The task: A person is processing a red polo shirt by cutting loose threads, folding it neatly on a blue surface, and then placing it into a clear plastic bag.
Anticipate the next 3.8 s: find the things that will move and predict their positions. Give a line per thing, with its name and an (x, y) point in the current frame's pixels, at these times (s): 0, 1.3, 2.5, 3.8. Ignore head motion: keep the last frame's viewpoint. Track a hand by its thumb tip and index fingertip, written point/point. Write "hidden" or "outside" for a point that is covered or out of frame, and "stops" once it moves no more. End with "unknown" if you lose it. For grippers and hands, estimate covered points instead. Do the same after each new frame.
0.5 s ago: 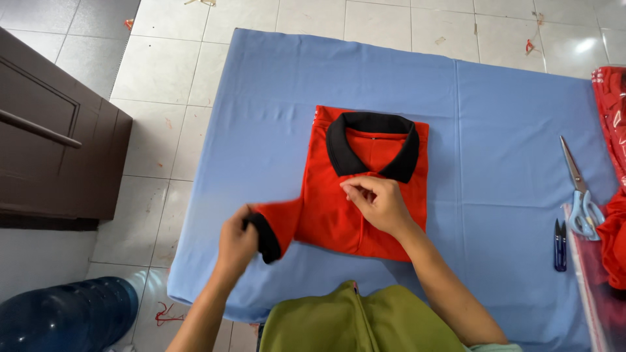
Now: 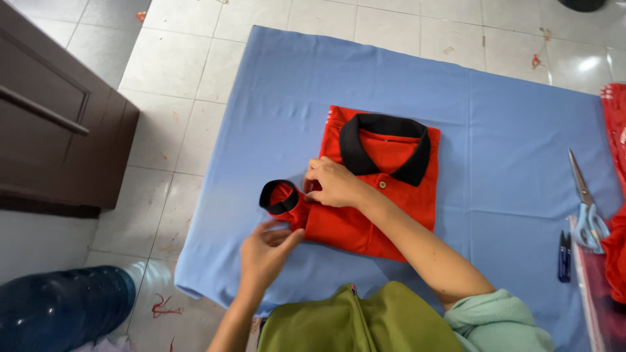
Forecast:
red polo shirt with black collar: (378, 186) (378, 188) (377, 188) (365, 186)
left hand: (307, 232)/(282, 221) (327, 237)/(341, 228) (314, 238)/(311, 224) (357, 212)/(325, 192)
right hand: (307, 197)/(307, 191) (363, 148)/(361, 153) (339, 213)/(334, 174) (419, 209)/(430, 215)

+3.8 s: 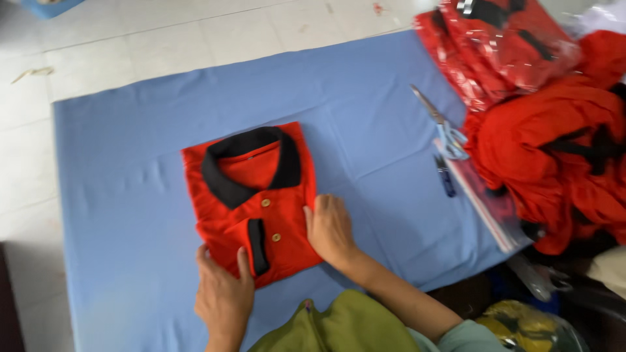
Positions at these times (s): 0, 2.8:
red polo shirt with black collar: (257, 207) (279, 203)
left hand: (242, 250)/(204, 247) (153, 282)/(156, 271)
right hand: (306, 208)/(317, 209) outside

